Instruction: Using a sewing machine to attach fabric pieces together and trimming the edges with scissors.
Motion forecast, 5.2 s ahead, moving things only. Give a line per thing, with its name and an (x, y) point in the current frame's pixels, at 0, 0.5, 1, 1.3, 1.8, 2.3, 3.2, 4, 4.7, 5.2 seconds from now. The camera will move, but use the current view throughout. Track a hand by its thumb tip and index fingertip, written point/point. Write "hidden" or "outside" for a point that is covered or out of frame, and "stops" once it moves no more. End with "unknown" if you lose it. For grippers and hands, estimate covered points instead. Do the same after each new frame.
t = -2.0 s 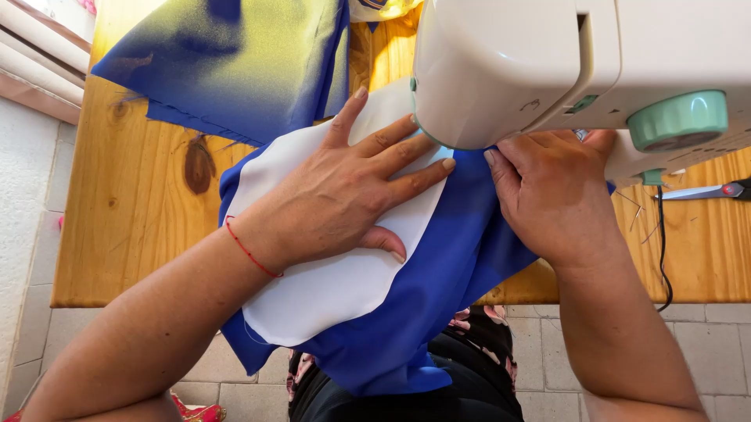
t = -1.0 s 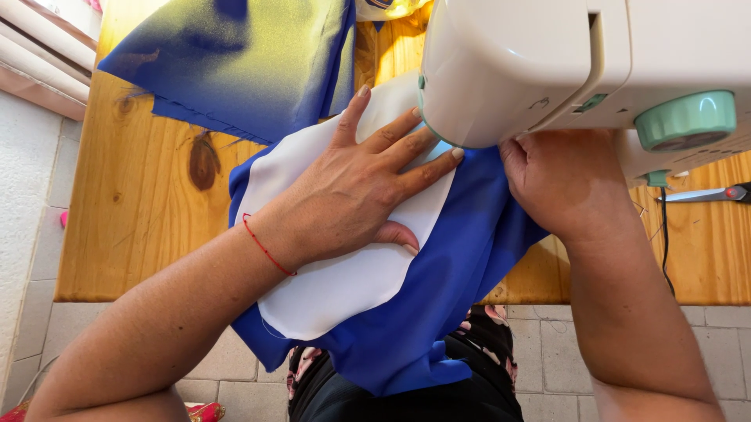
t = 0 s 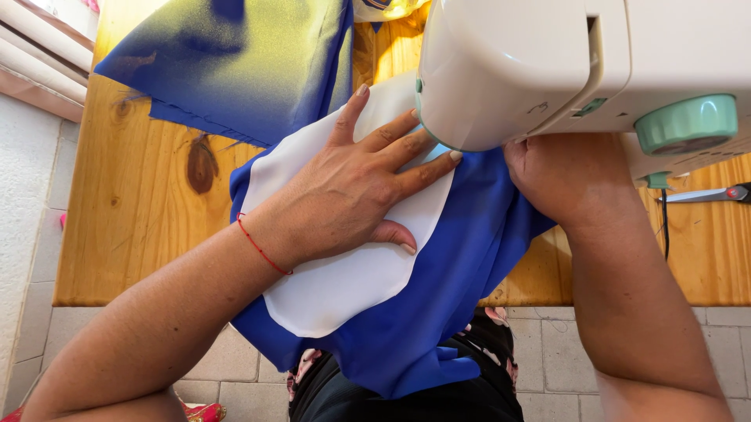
right hand: (505, 114)/(506, 105) (469, 208)/(469, 165) (474, 203)/(474, 164) (475, 195)/(476, 161) (479, 189)/(479, 158) (483, 181)/(482, 158) (484, 167)/(490, 166) (486, 158)/(507, 176) (491, 145)/(516, 171) (495, 132)/(503, 136)

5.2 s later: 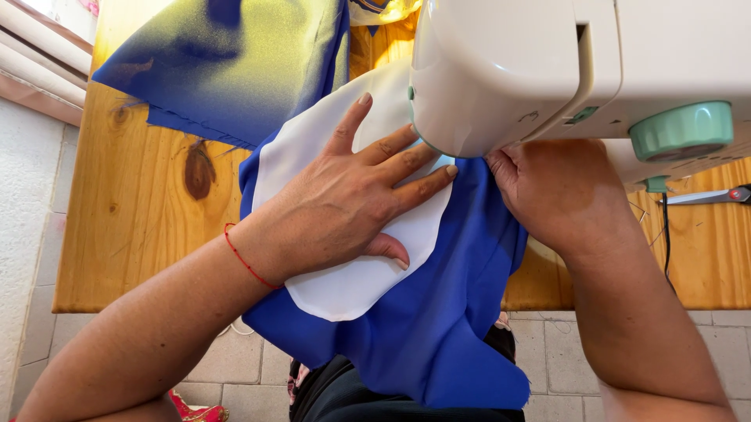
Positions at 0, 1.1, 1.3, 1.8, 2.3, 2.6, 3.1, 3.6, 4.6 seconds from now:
right hand: (491, 138)/(499, 141) (459, 242)/(467, 202) (461, 237)/(471, 199) (466, 212)/(473, 180) (468, 197)/(472, 170) (473, 189)/(472, 167) (477, 174)/(477, 165) (484, 165)/(497, 164) (484, 171)/(498, 163)

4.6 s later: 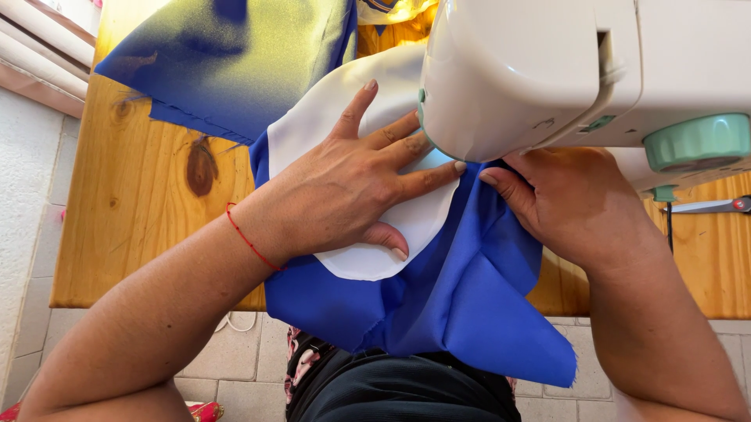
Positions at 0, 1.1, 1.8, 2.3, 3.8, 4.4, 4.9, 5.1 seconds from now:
blue fabric with white panel: (420, 215) (419, 218) (422, 221) (421, 217) (415, 206) (431, 221) (445, 223) (454, 219)
left hand: (403, 263)/(460, 166) (407, 277)/(463, 168) (407, 285)/(460, 169) (416, 276)/(461, 163) (362, 97)/(395, 95) (278, 95)/(310, 76) (418, 240)/(444, 188) (424, 240)/(441, 188)
right hand: (491, 175)/(504, 167) (495, 152)/(500, 131) (507, 146)/(511, 104) (509, 136)/(509, 85) (484, 345)/(554, 246) (586, 324)/(556, 267) (525, 273)/(492, 226) (527, 196)/(503, 163)

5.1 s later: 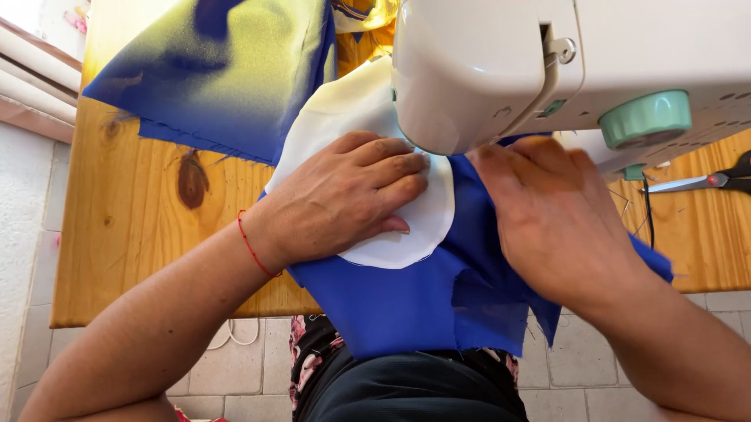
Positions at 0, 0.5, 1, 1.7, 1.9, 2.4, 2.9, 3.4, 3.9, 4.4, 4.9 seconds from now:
blue fabric with white panel: (437, 211) (432, 212) (434, 211) (433, 211) (432, 213) (431, 213) (429, 210) (427, 208) (429, 210) (422, 210) (418, 215)
left hand: (410, 233)/(422, 182) (404, 235)/(434, 180) (403, 232)/(430, 186) (408, 236)/(442, 181) (407, 235)/(441, 181) (405, 228)/(438, 186) (406, 233)/(437, 186) (407, 233)/(438, 179) (400, 257)/(439, 178) (366, 353)/(404, 284) (374, 326)/(368, 320)
right hand: (504, 183)/(478, 154) (519, 205)/(480, 186) (515, 148)/(498, 139) (499, 202)/(461, 173) (509, 190)/(470, 156) (505, 212)/(458, 175) (515, 201)/(463, 164) (520, 182)/(462, 152) (523, 175)/(463, 136) (517, 205)/(467, 180) (464, 265)/(452, 233)

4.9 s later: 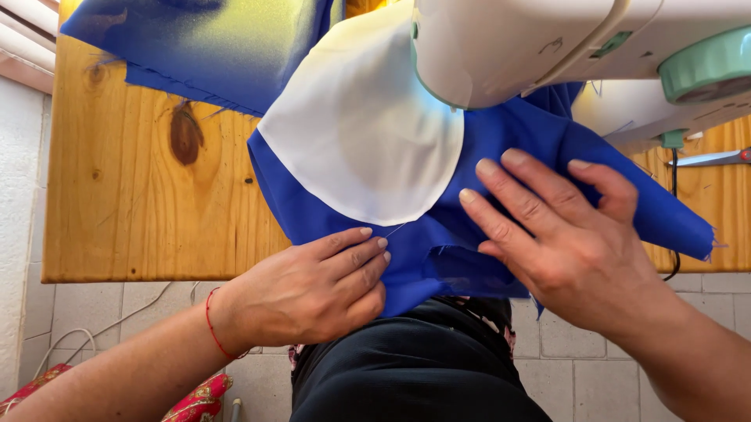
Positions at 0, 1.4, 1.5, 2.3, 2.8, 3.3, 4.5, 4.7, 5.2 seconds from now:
blue fabric with white panel: (432, 176) (421, 188) (415, 180) (413, 170) (409, 169) (404, 170) (390, 164) (375, 122) (396, 186)
left hand: (379, 292)/(372, 286) (372, 203)/(381, 175) (333, 205)/(364, 167) (337, 182)/(374, 138) (357, 196)/(334, 151) (403, 240)/(408, 204) (365, 155)/(358, 98) (340, 108)/(324, 37) (402, 349)/(413, 315)
right hand: (479, 232)/(468, 197) (429, 313)/(408, 291) (426, 309)/(415, 278) (483, 221)/(439, 191) (480, 213)/(436, 182) (429, 211)/(441, 161) (515, 226)/(454, 177) (547, 186)/(496, 127) (450, 310)/(432, 258)

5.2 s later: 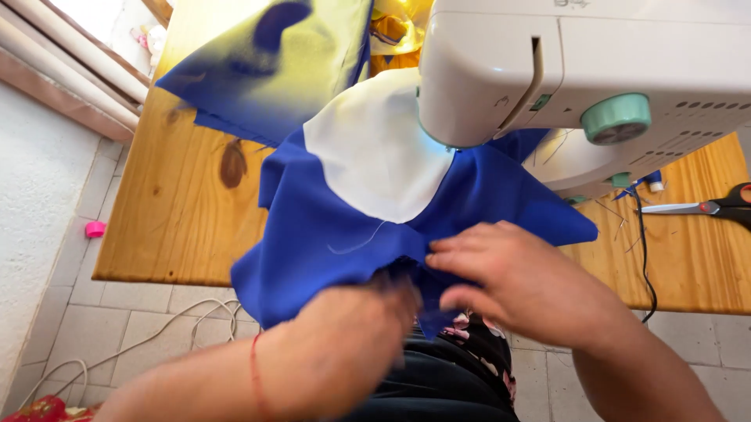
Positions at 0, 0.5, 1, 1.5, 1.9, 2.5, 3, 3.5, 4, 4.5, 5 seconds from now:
blue fabric with white panel: (399, 205) (404, 207) (405, 203) (407, 209) (409, 209) (402, 209) (407, 211) (391, 203) (386, 210) (377, 218) (355, 221)
left hand: (398, 349)/(408, 318) (402, 125)/(406, 111) (415, 114)/(414, 117) (417, 112)/(417, 122) (419, 115)/(417, 116) (390, 100)/(387, 78) (437, 176)/(448, 172) (390, 153)/(393, 160) (411, 141)/(414, 154) (415, 139)/(426, 142) (393, 160)/(392, 113)
right hand: (439, 304)/(426, 264) (500, 126)/(492, 111) (528, 171)/(515, 154) outside outside (489, 177)/(465, 170) (477, 205)/(454, 203) (516, 213)/(466, 174) (502, 192)/(471, 157) (460, 204)/(451, 207) (406, 237)/(398, 241)

